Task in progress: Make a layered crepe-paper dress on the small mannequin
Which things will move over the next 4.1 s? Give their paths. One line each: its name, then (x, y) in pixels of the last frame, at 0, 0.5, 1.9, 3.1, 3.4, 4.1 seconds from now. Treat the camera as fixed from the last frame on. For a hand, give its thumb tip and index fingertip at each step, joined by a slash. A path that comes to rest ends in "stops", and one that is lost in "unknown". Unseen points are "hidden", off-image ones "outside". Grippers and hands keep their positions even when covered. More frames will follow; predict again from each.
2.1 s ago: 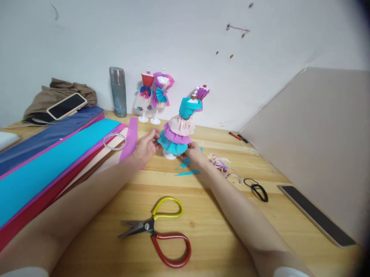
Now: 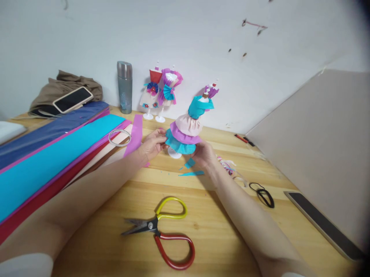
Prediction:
left hand: (169, 139)/(164, 133) (169, 136)/(168, 130) (174, 139)/(174, 127) (170, 132)/(171, 127) (174, 135)/(173, 132) (178, 141)/(175, 125)

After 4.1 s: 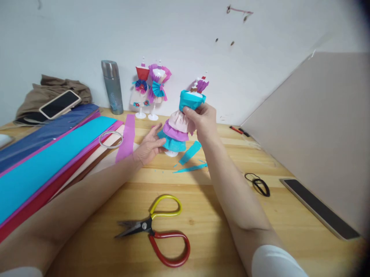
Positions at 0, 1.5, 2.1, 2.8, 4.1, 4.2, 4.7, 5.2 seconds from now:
left hand: (168, 139)/(165, 123) (173, 140)/(165, 147) (170, 143)/(167, 146) (173, 140)/(176, 145) (175, 142)/(173, 151) (174, 141)/(172, 149) (172, 139)/(168, 146) (174, 147)/(170, 149)
right hand: (181, 106)/(185, 110) (181, 105)/(183, 108) (180, 104)/(184, 109) (179, 101)/(184, 106) (176, 143)/(180, 149) (174, 143)/(178, 148) (175, 145)/(179, 151) (171, 147)/(176, 151)

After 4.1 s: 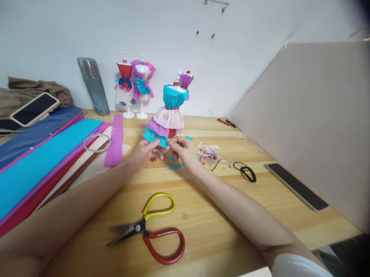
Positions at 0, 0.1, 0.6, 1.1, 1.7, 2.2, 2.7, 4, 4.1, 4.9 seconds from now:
small mannequin in teal, pink and purple layered dress: (169, 119) (169, 119) (168, 120) (169, 120) (168, 120) (168, 119) (167, 120) (156, 118) stops
left hand: (163, 140)/(163, 150) (163, 140)/(162, 148) (160, 138)/(158, 144) (164, 146)/(160, 148) (159, 144)/(158, 150) (158, 151)/(160, 151) (159, 144)/(158, 150) (162, 140)/(161, 140) (160, 143)/(158, 143) (156, 143)/(154, 143)
right hand: (164, 141)/(169, 147) (162, 141)/(167, 146) (163, 143)/(169, 149) (159, 146)/(165, 149) (160, 148)/(164, 150) (160, 148)/(164, 152) (160, 149)/(165, 153) (176, 151)/(174, 153) (176, 150)/(174, 151) (169, 156)/(167, 157)

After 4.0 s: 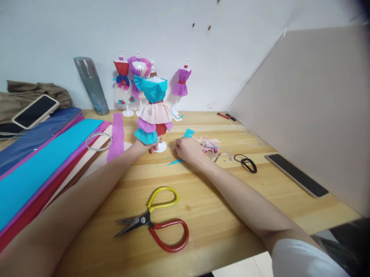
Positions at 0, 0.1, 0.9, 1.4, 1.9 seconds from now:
left hand: (162, 136)/(162, 136) (161, 139)/(159, 140) (157, 139)/(154, 139) unknown
right hand: (177, 146)/(175, 149) (176, 146)/(175, 147) (170, 151)/(168, 153) (152, 183)/(154, 182) (157, 170)/(160, 171)

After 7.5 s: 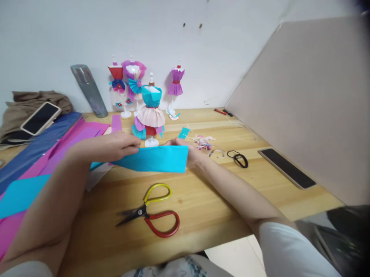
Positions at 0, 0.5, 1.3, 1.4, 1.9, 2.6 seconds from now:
left hand: (142, 151)/(136, 156) (124, 156)/(125, 154) (109, 150)/(109, 154) unknown

